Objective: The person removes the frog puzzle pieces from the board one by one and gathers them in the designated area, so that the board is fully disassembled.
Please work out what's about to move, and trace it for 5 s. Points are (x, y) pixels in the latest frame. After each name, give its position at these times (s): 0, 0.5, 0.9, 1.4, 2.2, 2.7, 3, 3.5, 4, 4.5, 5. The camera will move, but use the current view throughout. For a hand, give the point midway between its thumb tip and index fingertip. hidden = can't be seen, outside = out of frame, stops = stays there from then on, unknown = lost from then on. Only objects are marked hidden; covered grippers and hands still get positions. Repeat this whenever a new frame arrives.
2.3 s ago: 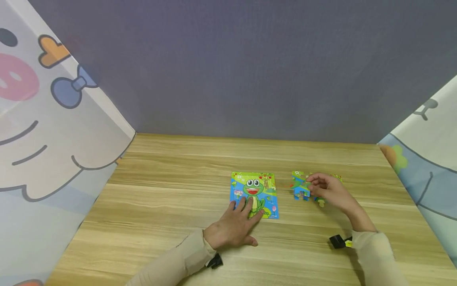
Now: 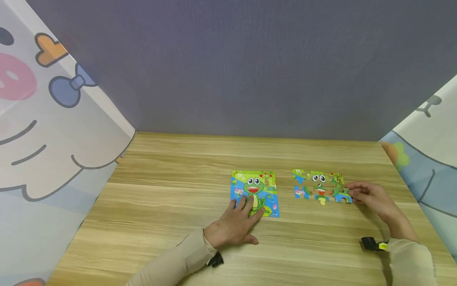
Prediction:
left hand: (262, 231) (263, 231) (263, 231) (263, 231) (263, 227) (251, 224) (243, 227) (241, 234) stops
right hand: (352, 194) (354, 194) (354, 193) (349, 189) (302, 185) (264, 193) (250, 194) (242, 198) (240, 202) stops

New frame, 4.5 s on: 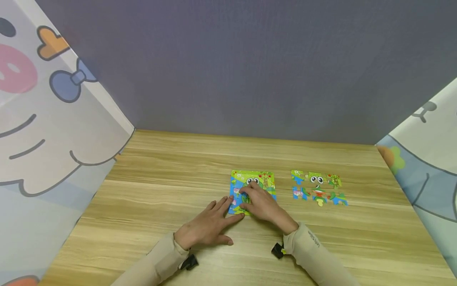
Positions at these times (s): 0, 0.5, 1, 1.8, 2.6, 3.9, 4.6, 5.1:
lotus bud puzzle corner piece: (238, 204) (237, 204) (238, 203) (240, 201) (255, 198) (288, 203) (300, 207) (303, 210)
right hand: (239, 203) (239, 203) (239, 202) (241, 196) (258, 194) (295, 198) (305, 202) (309, 208)

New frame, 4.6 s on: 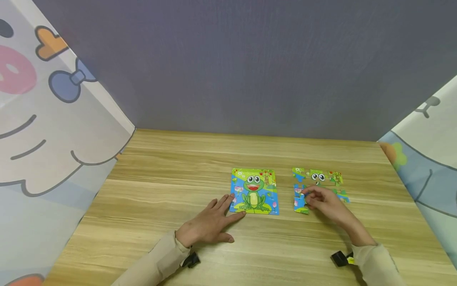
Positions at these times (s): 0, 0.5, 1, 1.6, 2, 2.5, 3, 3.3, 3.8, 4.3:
right hand: (307, 199) (310, 205) (310, 209) (310, 209) (297, 201) (275, 197) (262, 200) (259, 205) stops

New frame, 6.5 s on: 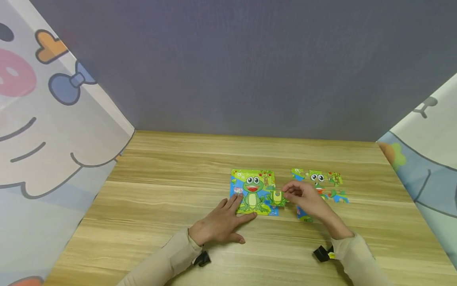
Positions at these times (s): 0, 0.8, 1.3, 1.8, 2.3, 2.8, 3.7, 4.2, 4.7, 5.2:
frog belly puzzle piece: (276, 198) (298, 200) (315, 206) (325, 212) (327, 214) stops
right hand: (285, 197) (308, 199) (327, 204) (338, 211) (337, 213) (336, 214) (314, 198) (291, 193) (270, 197) (267, 202)

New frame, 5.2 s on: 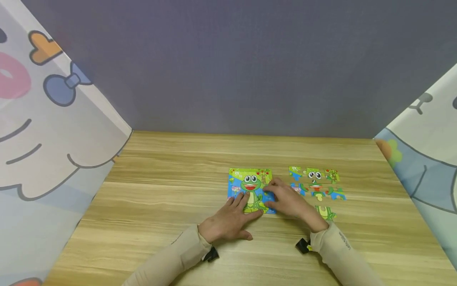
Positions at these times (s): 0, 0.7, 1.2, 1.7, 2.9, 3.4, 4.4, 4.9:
blue lily pad puzzle corner piece: (267, 203) (267, 202) (267, 201) (266, 200) (296, 195) (312, 197) (346, 211) (347, 214)
right hand: (264, 201) (264, 201) (267, 198) (268, 196) (301, 190) (320, 194) (356, 207) (354, 210)

